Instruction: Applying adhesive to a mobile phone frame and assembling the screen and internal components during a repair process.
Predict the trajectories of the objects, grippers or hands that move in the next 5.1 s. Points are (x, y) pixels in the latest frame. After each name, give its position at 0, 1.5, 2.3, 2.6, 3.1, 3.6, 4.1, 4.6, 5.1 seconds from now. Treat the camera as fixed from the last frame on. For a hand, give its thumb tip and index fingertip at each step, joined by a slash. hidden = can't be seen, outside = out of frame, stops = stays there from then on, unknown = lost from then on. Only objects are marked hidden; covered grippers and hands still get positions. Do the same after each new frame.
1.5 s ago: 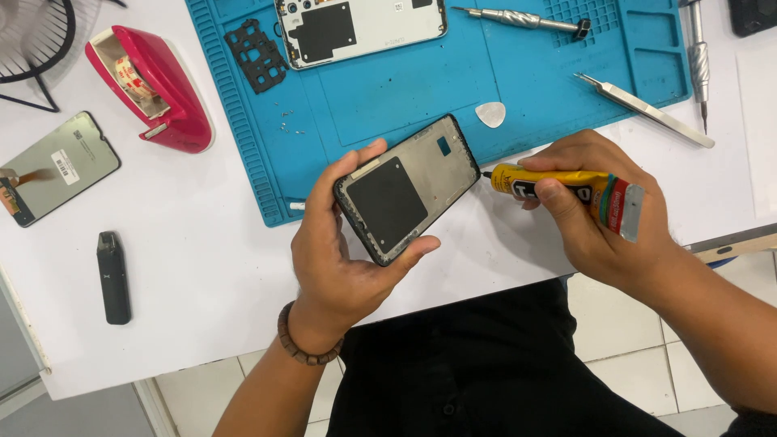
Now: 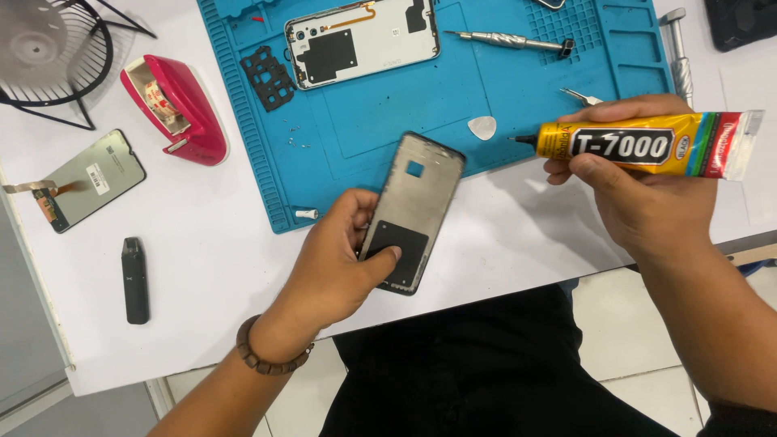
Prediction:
phone mid-frame with black rim: (413, 214) (377, 201) stops
yellow T-7000 glue tube: (643, 143) (469, 137) (465, 141) (458, 151) (450, 168) (459, 183) (467, 202) (476, 225) (481, 251)
left hand: (399, 250)/(396, 214) (383, 212)/(336, 150) stops
right hand: (574, 160)/(601, 119) (427, 144)/(428, 116) (424, 145)/(426, 119) (420, 151)/(422, 129) (418, 164)/(420, 146) (424, 177)/(428, 162) (433, 197)/(436, 178) (443, 219)/(446, 201) (452, 245)/(453, 227)

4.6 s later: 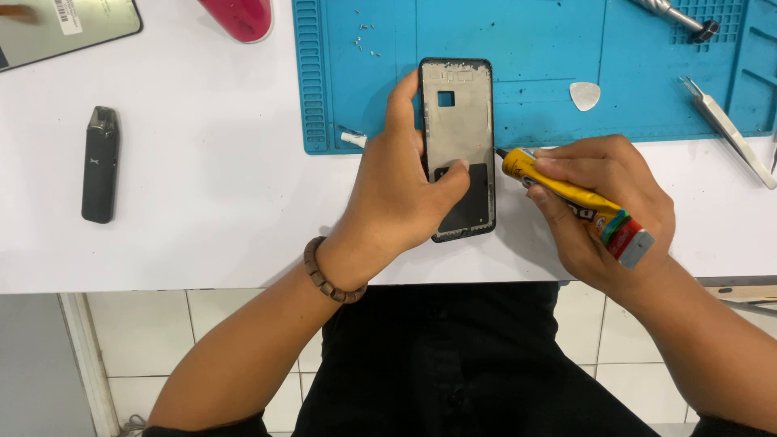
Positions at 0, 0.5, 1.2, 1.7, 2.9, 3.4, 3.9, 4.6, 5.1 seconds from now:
phone mid-frame with black rim: (458, 148) (458, 148) (460, 148) (460, 148) (474, 42) stops
yellow T-7000 glue tube: (575, 203) (571, 233) (562, 265) (553, 285) (675, 146) (626, 117) (613, 120) (614, 121) (623, 129)
left hand: (463, 162)/(424, 71) (462, 162)/(422, 70) (461, 165)/(426, 71) (459, 166)/(428, 69) (474, 53)/outside (468, 57)/outside (470, 58)/outside (470, 61)/outside (473, 61)/outside
right hand: (531, 186)/(547, 167) (533, 218)/(545, 198) (528, 248)/(541, 232) (523, 271)/(534, 253) (610, 150)/(650, 104) (563, 124)/(596, 98) (548, 129)/(587, 96) (552, 129)/(587, 99) (566, 126)/(592, 108)

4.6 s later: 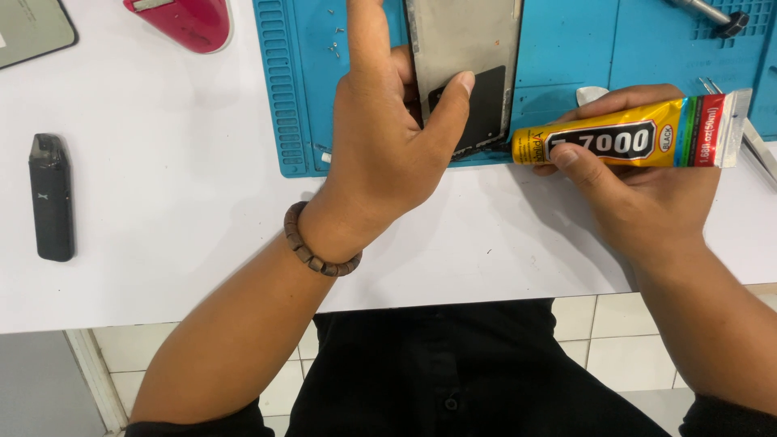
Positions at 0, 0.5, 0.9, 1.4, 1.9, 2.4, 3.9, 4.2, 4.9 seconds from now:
phone mid-frame with black rim: (465, 58) (466, 58) (464, 57) (461, 57) (457, 55) (470, 55) (503, 110) (485, 111) (485, 111)
yellow T-7000 glue tube: (626, 137) (637, 148) (645, 156) (644, 169) (714, 185) outside outside outside (677, 193)
left hand: (464, 76)/outside (466, 77)/outside (465, 75)/outside (462, 75)/outside (459, 73)/outside (480, 83)/outside (525, 79)/outside (476, 108)/outside (326, 171)/(327, 175)
right hand: (556, 144)/(597, 111) (572, 142)/(602, 122) (577, 143)/(610, 125) (580, 149)/(620, 129) (683, 176)/(731, 150) outside (772, 199)/outside outside (684, 221)/(635, 166)

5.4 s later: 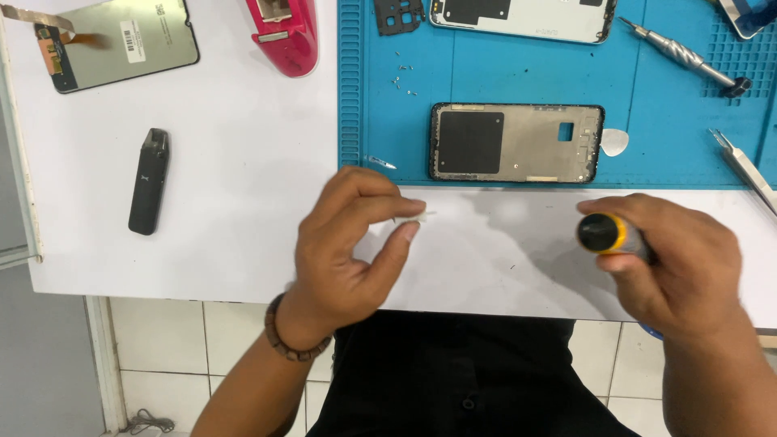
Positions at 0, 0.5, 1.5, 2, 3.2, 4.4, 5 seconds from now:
yellow T-7000 glue tube: (617, 237) (554, 259) (556, 274) (556, 273) (538, 282) (252, 176) (236, 185)
small white glue cap with pin: (410, 217) (465, 256) (480, 274) (480, 272) (501, 286) (214, 266) (226, 255)
replacement screen with blue film and flex cable: (749, 15) (749, 15) (749, 15) (749, 15) (749, 15) (749, 15) outside
left hand: (411, 220)/(417, 206) (459, 258)/(472, 249) (479, 276)/(488, 266) (477, 272)/(488, 265) (504, 294)/(489, 289) (243, 240)/(206, 236) (230, 238)/(200, 233)
right hand: (604, 265)/(593, 218) (537, 286)/(536, 228) (535, 300)/(538, 241) (533, 296)/(537, 240) (519, 307)/(531, 252) outside outside

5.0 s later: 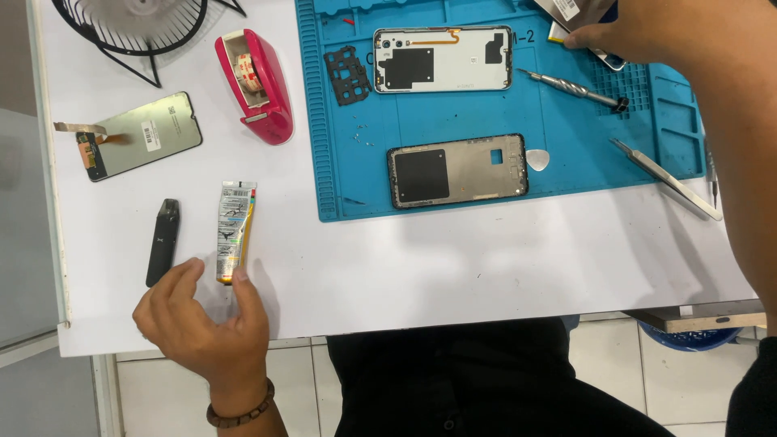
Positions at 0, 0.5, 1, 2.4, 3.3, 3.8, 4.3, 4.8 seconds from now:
phone mid-frame with black rim: (458, 171) (458, 171) (456, 174) (436, 126) (416, 122) (409, 114) (443, 125) (442, 127)
replacement screen with blue film and flex cable: (585, 17) (566, 10) (727, 31) outside hidden outside (588, 48) (546, 54)
left hand: (229, 270)/(204, 268) (403, 216)/(390, 132) (403, 210)/(400, 124) (421, 139)/(415, 49) (388, 138)/(384, 47) (384, 136)/(368, 41) (442, 159)/(410, 59) (441, 165)/(413, 60)
right hand: (568, 42)/(590, 12) (580, 51)/outside outside outside (728, 93)/outside (672, 127)/(676, 39) (549, 174)/(575, 54) (531, 183)/(552, 56)

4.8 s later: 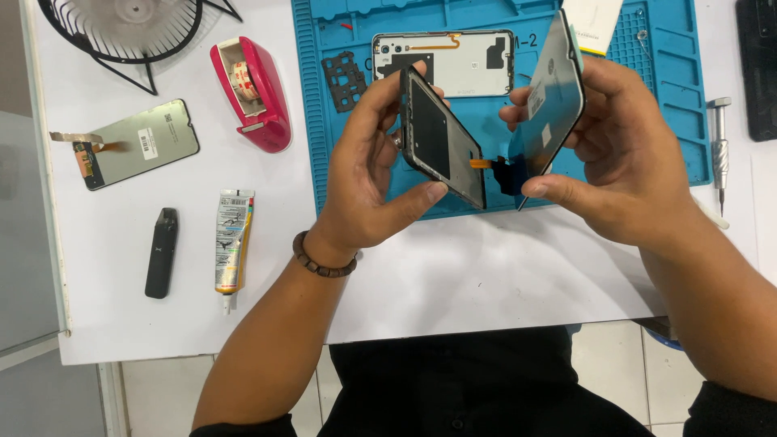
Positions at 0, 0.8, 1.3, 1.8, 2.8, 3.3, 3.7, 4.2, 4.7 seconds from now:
phone mid-frame with black rim: (442, 140) (458, 144) (457, 143) (457, 143) (456, 144) (448, 140) (479, 144) (479, 141) (492, 129)
replacement screen with blue film and flex cable: (549, 107) (505, 127) (486, 132) (473, 136) (464, 144) (457, 141) (479, 142) (479, 139) (491, 134)
left hand: (441, 183)/(412, 74) (461, 188)/(439, 86) (463, 192)/(441, 87) (465, 194)/(443, 90) (471, 196)/(448, 91) (469, 192)/(444, 87) (446, 168)/(436, 98) (433, 154)/(432, 97) (410, 140)/(406, 89)
right hand: (533, 200)/(557, 70) (497, 207)/(518, 87) (484, 209)/(502, 94) (478, 216)/(495, 100) (475, 216)/(479, 125) (463, 213)/(467, 132) (471, 178)/(476, 135) (467, 182)/(487, 133) (573, 135)/(575, 112)

